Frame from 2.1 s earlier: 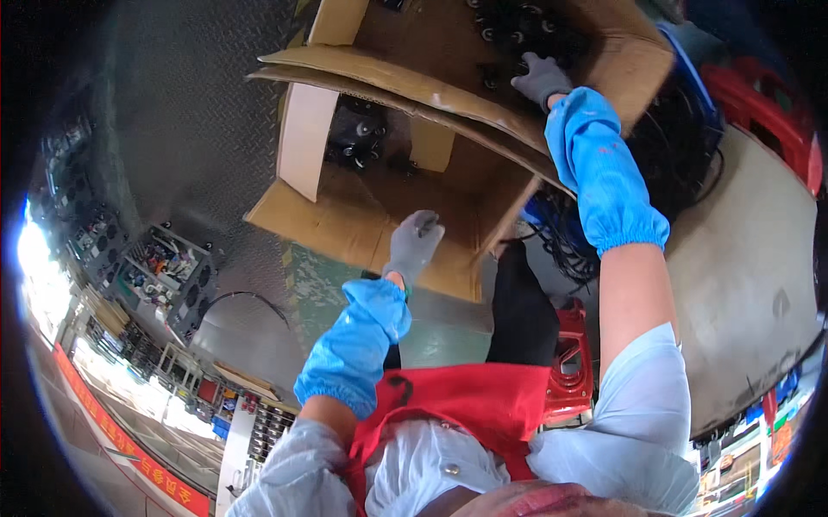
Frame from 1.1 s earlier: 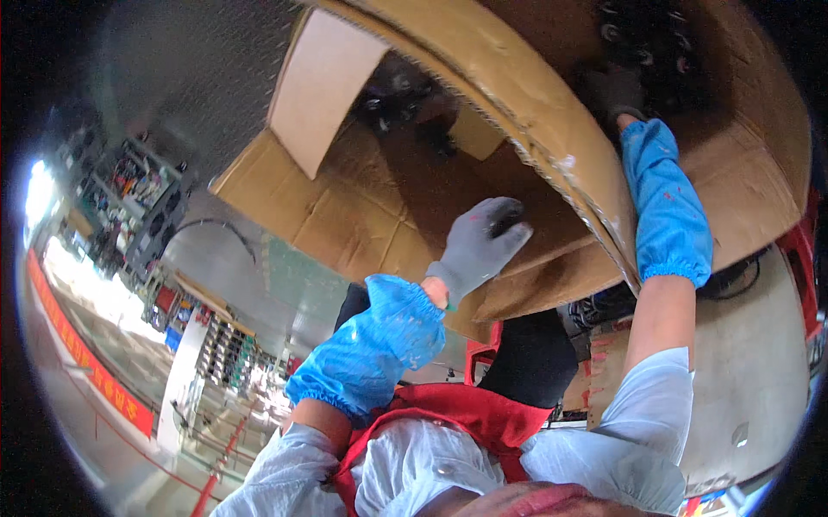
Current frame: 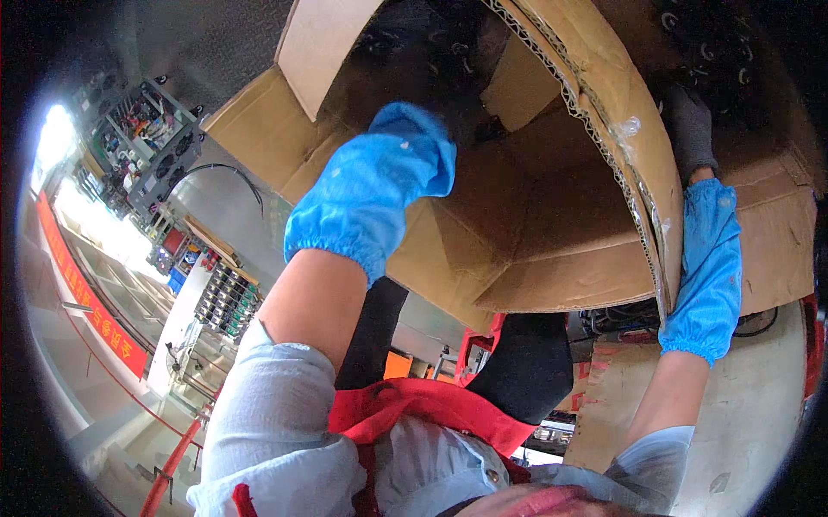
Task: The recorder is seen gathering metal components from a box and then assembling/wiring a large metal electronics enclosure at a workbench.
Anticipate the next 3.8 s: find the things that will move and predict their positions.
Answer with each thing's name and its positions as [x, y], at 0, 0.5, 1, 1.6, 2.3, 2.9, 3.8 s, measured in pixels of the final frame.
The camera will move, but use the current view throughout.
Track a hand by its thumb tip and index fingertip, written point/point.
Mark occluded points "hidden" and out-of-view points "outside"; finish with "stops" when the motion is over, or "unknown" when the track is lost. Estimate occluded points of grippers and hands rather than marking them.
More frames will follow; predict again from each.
handful of black caster wheels: [681, 83] [675, 81] [682, 89] [661, 477] outside outside [590, 516]
handful of black caster wheels: [433, 80] [449, 83] [453, 87] [480, 355] outside outside outside
left hand: [440, 82]/[430, 61] [449, 102]/[441, 88] [460, 133]/[453, 124] [465, 352]/[484, 324] outside [563, 500]/[584, 481] [506, 463]/[516, 461]
right hand: [662, 98]/[661, 78] [657, 101]/[659, 87] [657, 100]/[660, 79] [636, 443]/[657, 439] outside [579, 498]/[587, 498] [443, 350]/[445, 343]

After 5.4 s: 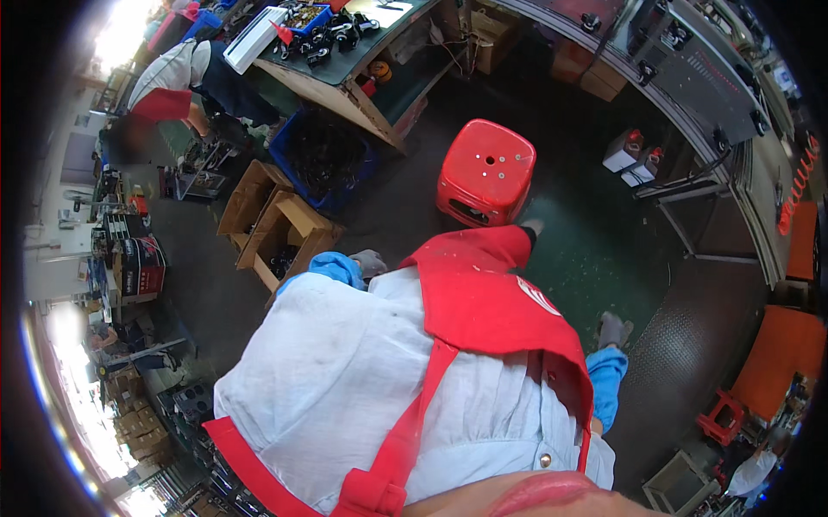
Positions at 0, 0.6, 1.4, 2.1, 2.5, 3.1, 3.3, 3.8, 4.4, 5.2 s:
large open metal enclosure: [580, 16] [580, 16] [580, 16] [580, 16] [580, 16] [580, 16] outside [546, 3] outside [538, 13]
red plastic stool: [485, 172] [485, 172] [418, 182] [417, 162] [442, 101] hidden hidden hidden hidden hidden
left hand: [378, 273]/[381, 268] [413, 217]/[413, 215] [428, 214]/[423, 211] [406, 193]/[405, 193] [463, 63]/[460, 63] outside outside outside outside outside
right hand: [600, 319]/[600, 320] [619, 319]/[618, 317] [551, 320]/[552, 320] [558, 208]/[557, 209] [580, 119]/[579, 125] outside outside outside outside outside

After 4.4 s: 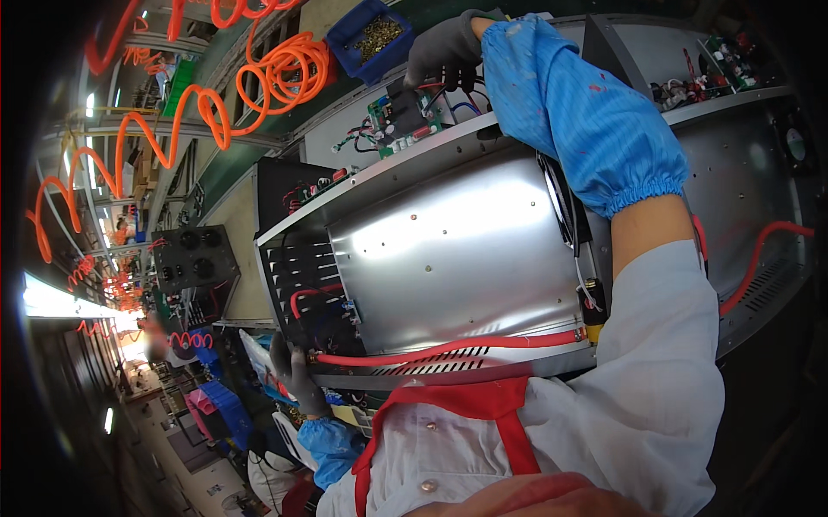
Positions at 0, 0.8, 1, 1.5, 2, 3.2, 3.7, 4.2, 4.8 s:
large open metal enclosure: [433, 252] [467, 237] [486, 182] [473, 207] [448, 226] stops
red glue squeeze bottle: [344, 362] [344, 362] [344, 362] [358, 339] [248, 333] [462, 71] [457, 94] [534, 46] [496, 94]
left hand: [294, 351]/[280, 333] [291, 341]/[290, 323] [309, 371]/[309, 363] [368, 349]/[358, 340] [254, 348]/[255, 279] [321, 281]/[324, 265] [326, 280]/[327, 265] [331, 281]/[332, 264] [334, 282]/[333, 265]
right hand: [401, 88]/[415, 83] [469, 3]/outside outside [450, 14]/outside [309, 344]/[322, 289] [464, 85]/[463, 39] [473, 110]/[460, 72] [546, 22]/[547, 29] [497, 108]/[505, 60]

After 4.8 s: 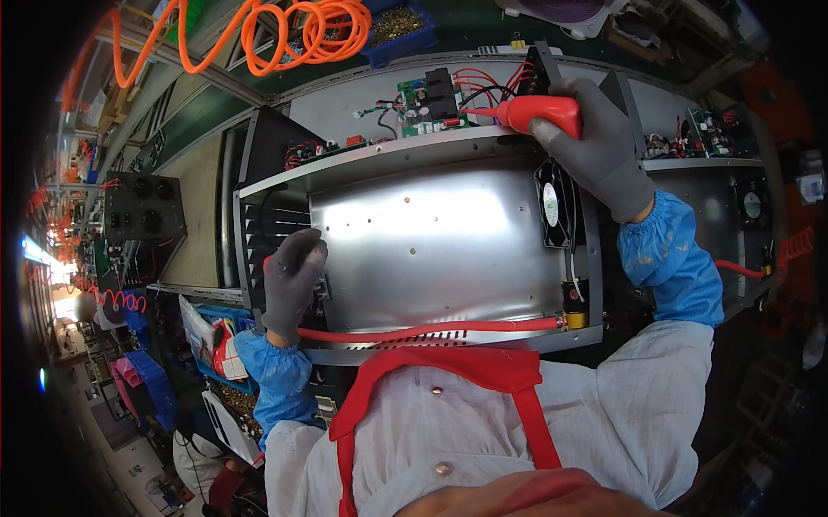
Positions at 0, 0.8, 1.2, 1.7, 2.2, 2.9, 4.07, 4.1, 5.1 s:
large open metal enclosure: [417, 222] [417, 222] [417, 222] [417, 222] [417, 222] [417, 222] [406, 230] [406, 230] [377, 234]
red glue squeeze bottle: [538, 115] [757, 156] [759, 219] [743, 168] [739, 167] [749, 193] [478, 119] [463, 122] [409, 131]
left hand: [319, 253]/[318, 235] [324, 264]/[321, 244] [342, 270]/[339, 253] [338, 270]/[335, 253] [337, 269]/[334, 252] [336, 271]/[332, 254] [375, 309]/[370, 283] [377, 311]/[373, 285] [387, 333]/[386, 311]
right hand: [536, 126]/[552, 91] [778, 184]/[758, 157] [773, 237]/[767, 234] [739, 164]/[758, 167] [737, 162]/[754, 165] [769, 202]/[755, 192] [461, 139]/[481, 85] [448, 142]/[461, 86] [395, 147]/[394, 108]

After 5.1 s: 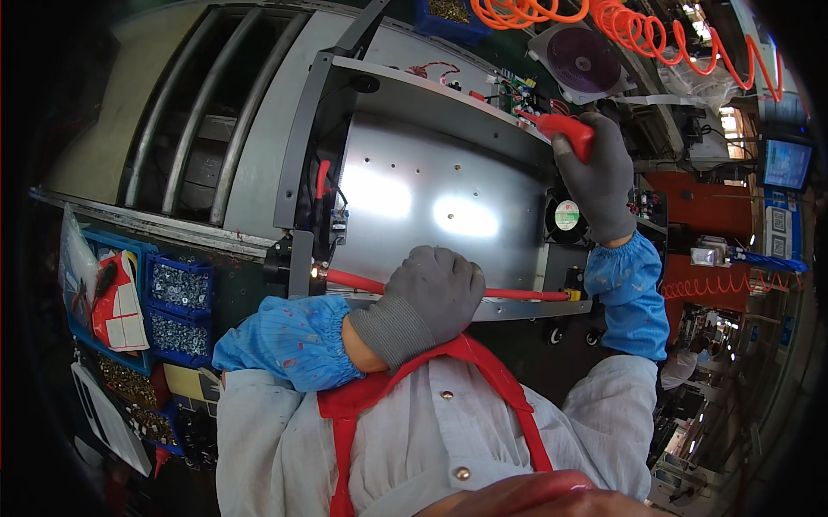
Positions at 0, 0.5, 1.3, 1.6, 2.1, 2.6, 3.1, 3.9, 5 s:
large open metal enclosure: [446, 187] [448, 191] [435, 237] [438, 229] [452, 224] [457, 231] [460, 227] [474, 225] [462, 222]
red glue squeeze bottle: [565, 132] [627, 159] [155, 368] [227, 293] [229, 289] [233, 311] stops
left hand: [451, 290]/[461, 267] [450, 291]/[459, 267] [166, 331]/[172, 280] [244, 298]/[224, 293] [226, 286]/[211, 279] [341, 212]/[339, 198] [321, 220]/[319, 200] [325, 236]/[323, 210] [283, 231]/[243, 171]
right hand: [559, 137]/[583, 118] [630, 167]/[652, 157] [472, 287]/[469, 261] [487, 283]/[483, 275] [478, 286]/[478, 283] [471, 289]/[478, 277] [516, 279]/[525, 266] [509, 287]/[520, 273] [563, 281]/[562, 270]

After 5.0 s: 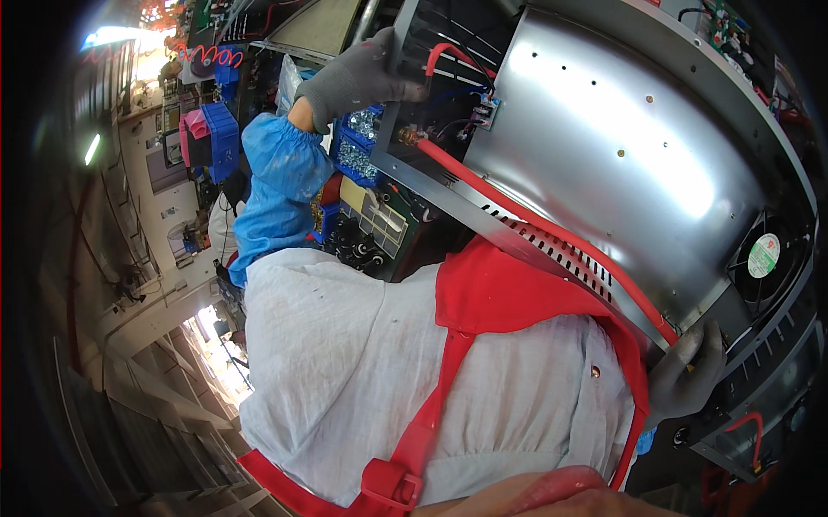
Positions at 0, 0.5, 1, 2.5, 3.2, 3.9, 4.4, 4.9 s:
left hand: [422, 98]/[403, 45] [421, 94]/[392, 47] [421, 91]/[392, 49] [421, 47]/[419, 27] [427, 44]/[426, 28] stops
right hand: [698, 332]/[711, 319] [698, 329]/[711, 316] [693, 328]/[705, 315] [705, 302]/[710, 298] [714, 298]/[717, 297] [717, 303]/[722, 297] [722, 298]/[724, 293] [719, 295]/[733, 291]

